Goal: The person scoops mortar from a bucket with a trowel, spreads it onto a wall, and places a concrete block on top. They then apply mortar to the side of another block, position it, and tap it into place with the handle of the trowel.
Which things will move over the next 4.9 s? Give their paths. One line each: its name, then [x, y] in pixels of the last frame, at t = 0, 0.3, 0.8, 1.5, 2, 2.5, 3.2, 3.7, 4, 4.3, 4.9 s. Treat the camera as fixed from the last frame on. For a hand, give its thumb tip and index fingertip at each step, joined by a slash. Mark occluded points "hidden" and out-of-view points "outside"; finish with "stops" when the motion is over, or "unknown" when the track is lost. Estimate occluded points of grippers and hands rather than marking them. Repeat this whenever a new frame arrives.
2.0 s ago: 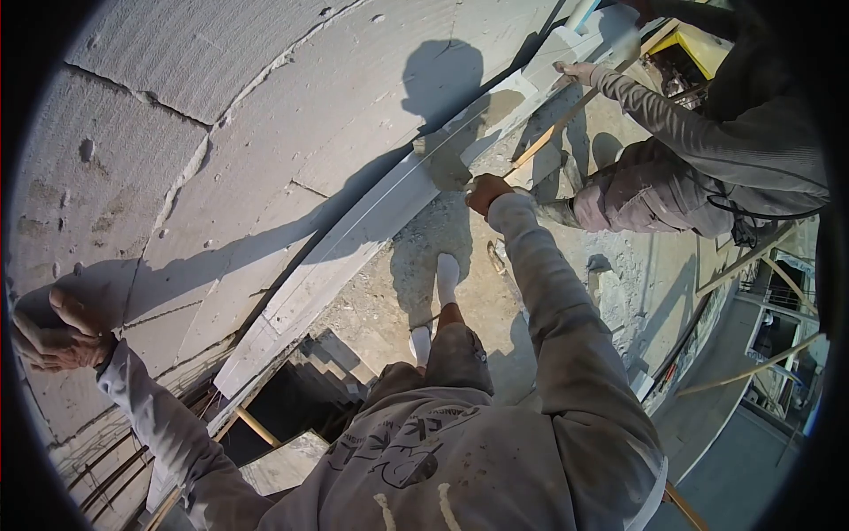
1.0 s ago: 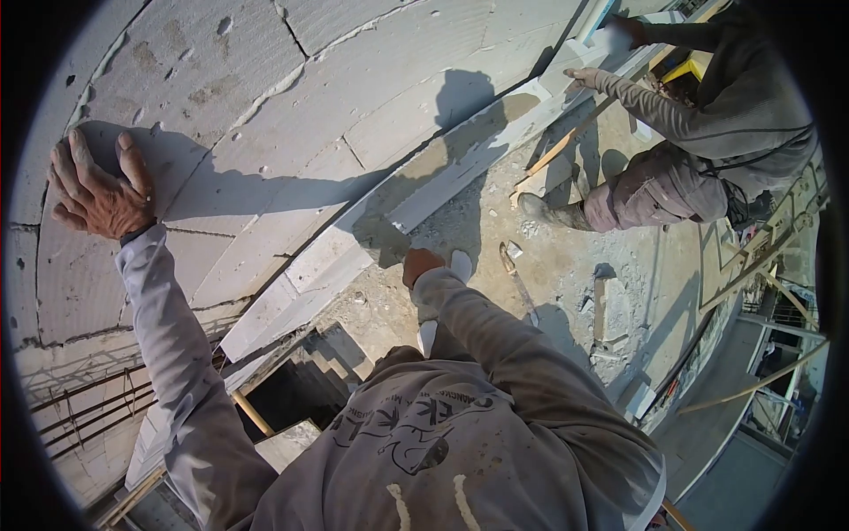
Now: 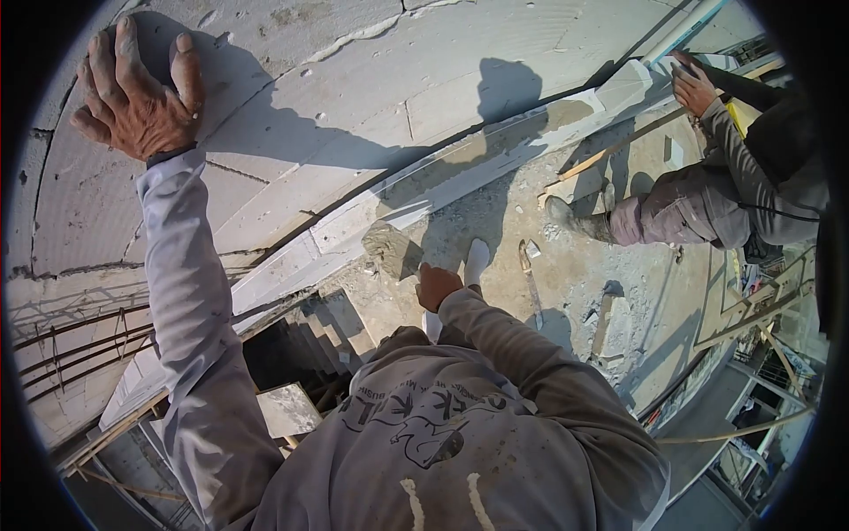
metal trowel with wooden handle: [399, 255] [435, 198] [590, 133] [487, 215] [586, 137] [573, 127] [481, 174] [408, 213] [384, 255] [506, 202] [600, 110]
left hand: [199, 40]/[137, 23] [200, 34]/[142, 15] [220, 12]/outside [216, 18]/outside [198, 25]/[139, 11] [167, 46]/[107, 49] [200, 32]/[142, 21] [208, 30]/[145, 10] [207, 28]/[142, 9] [198, 20]/[140, 3] [209, 32]/[141, 32]
right hand: [422, 283]/[428, 274] [455, 221]/[458, 219] [581, 156]/[584, 161] [494, 240]/[494, 239] [585, 158]/[585, 161] [580, 147]/[585, 157] [496, 202]/[499, 202] [424, 239]/[428, 237] [416, 274]/[419, 269] [512, 236]/[516, 238] [599, 124]/[605, 134]

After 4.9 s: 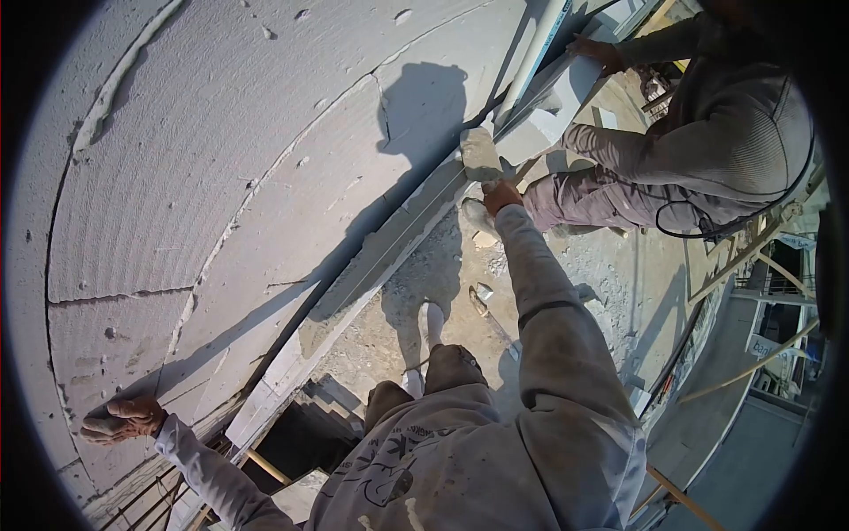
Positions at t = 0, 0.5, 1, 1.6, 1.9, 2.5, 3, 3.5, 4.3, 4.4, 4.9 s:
metal trowel with wooden handle: [483, 162] [477, 192] [469, 167] [481, 169] [489, 139] [530, 186] [494, 138] [499, 164] [504, 159] [502, 150] [471, 171]
right hand: [484, 184]/[497, 186] [481, 214]/[486, 219] [472, 201]/[478, 190] [482, 190]/[489, 199] [499, 152]/[507, 159] [541, 213]/[548, 208] [508, 171]/[509, 164] [509, 197]/[511, 191] [521, 191]/[534, 188] [513, 180]/[527, 177] [483, 207]/[494, 204]

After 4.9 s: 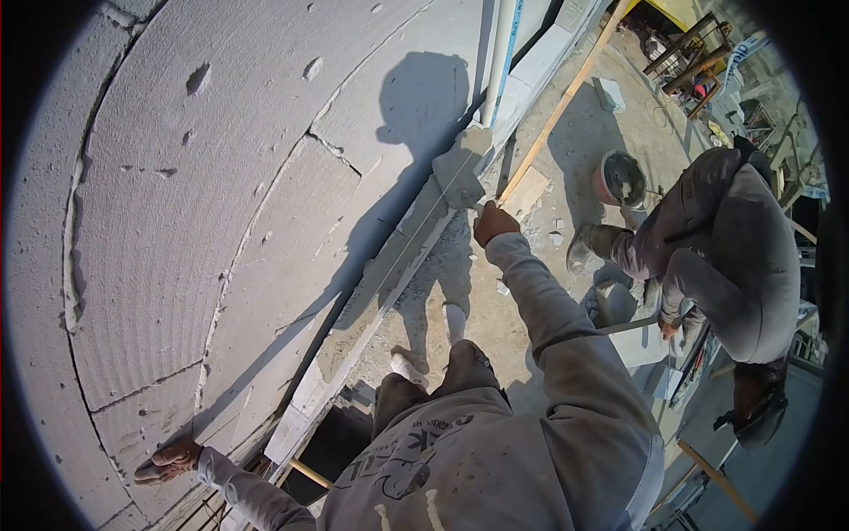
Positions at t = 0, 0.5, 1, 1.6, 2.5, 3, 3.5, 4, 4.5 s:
metal trowel with wooden handle: [460, 183] [413, 260] [359, 357] [414, 324] [390, 256] [327, 349] [436, 399] [488, 304] [475, 217]
right hand: [478, 220]/[489, 215] [437, 298]/[445, 287] [381, 390]/[386, 375] [421, 370]/[424, 369] [376, 292]/[375, 285] [325, 380]/[323, 374] [433, 434]/[440, 417] [461, 377]/[487, 357] [467, 287]/[480, 267]

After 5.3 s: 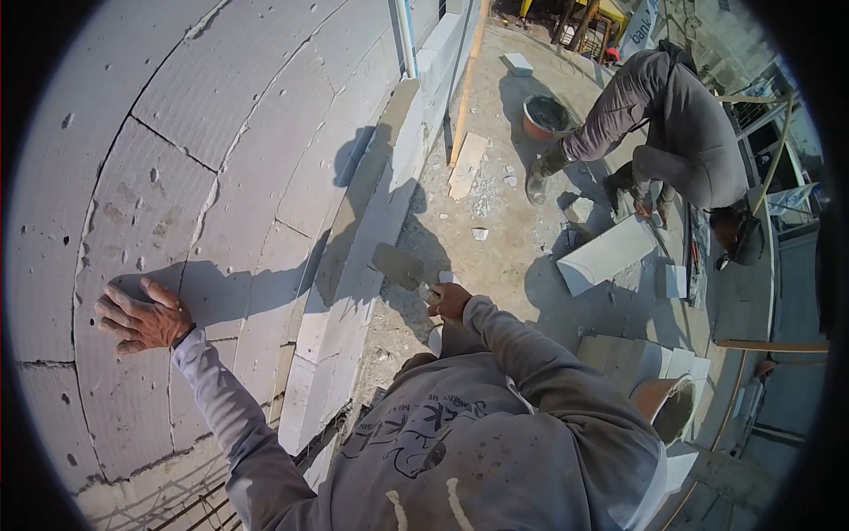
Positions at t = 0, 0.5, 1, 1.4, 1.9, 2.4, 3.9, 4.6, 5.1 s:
metal trowel with wooden handle: [406, 271] [563, 340] [672, 431] [654, 422] stops
long white concrete block: [677, 471] [677, 471] [677, 471] [677, 471] [677, 471] [677, 471] [671, 482] [674, 500] [669, 506]
left hand: [146, 278]/[110, 285] [240, 209]/[184, 210] [579, 291]/[574, 279] [641, 347]/[636, 338] [606, 369]/[600, 364] [610, 390]/[600, 386] [641, 475]/[628, 455] [634, 499]/[652, 478] [632, 498]/[652, 479]
right hand: [427, 314]/[429, 295] [559, 367]/[563, 368] [664, 450]/[662, 448] [670, 449]/[672, 452] [570, 510]/[562, 516] [569, 512]/[562, 513] [624, 494]/[611, 501] [624, 503]/[621, 504] [660, 516]/[681, 497]

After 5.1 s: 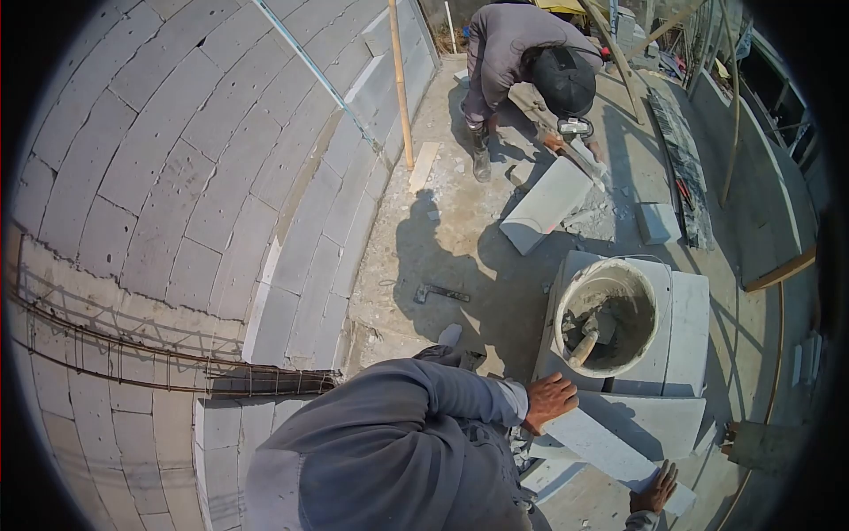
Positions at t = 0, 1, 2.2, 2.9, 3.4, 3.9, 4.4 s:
long white concrete block: [608, 453] [592, 467] [585, 442] [579, 438] [568, 437] [564, 433] [478, 356]
left hand: [539, 431]/[570, 401] [526, 417]/[558, 391] [515, 422]/[540, 388] [515, 417]/[537, 385] [501, 398]/[528, 368] [485, 378]/[518, 355] [398, 274]/[423, 255]
right hand: [638, 497]/[672, 461] [623, 524]/[654, 502] [646, 478]/[669, 453] [633, 495]/[655, 467] [603, 502]/[629, 483] [585, 507]/[611, 491] [493, 420]/[520, 402]

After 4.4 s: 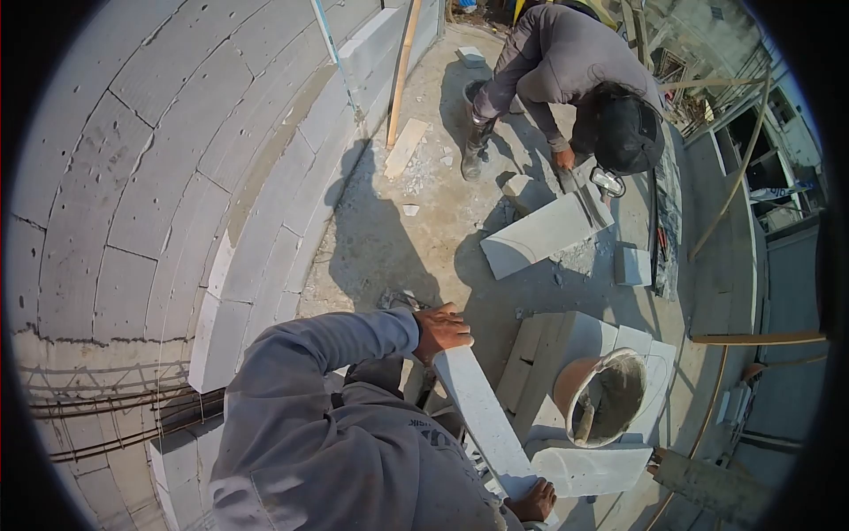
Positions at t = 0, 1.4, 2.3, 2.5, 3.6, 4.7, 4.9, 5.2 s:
long white concrete block: [480, 417] [214, 61] [264, 92] [265, 95] [264, 95] [240, 138] [241, 137] [247, 125]
left hand: [429, 359]/[465, 342] [153, 150]/[136, 132] [202, 179]/[187, 162] [209, 179]/[194, 165] [220, 177]/[202, 166] [246, 209]/[221, 204] [246, 211]/[224, 203] [243, 207]/[230, 196]
right hand: [513, 496]/[539, 482] [257, 21]/[234, 23] [284, 69]/[267, 65] [284, 71]/[270, 67] [291, 64]/[275, 66] [254, 115]/[228, 109] [251, 114]/[229, 112] [247, 120]/[226, 118]

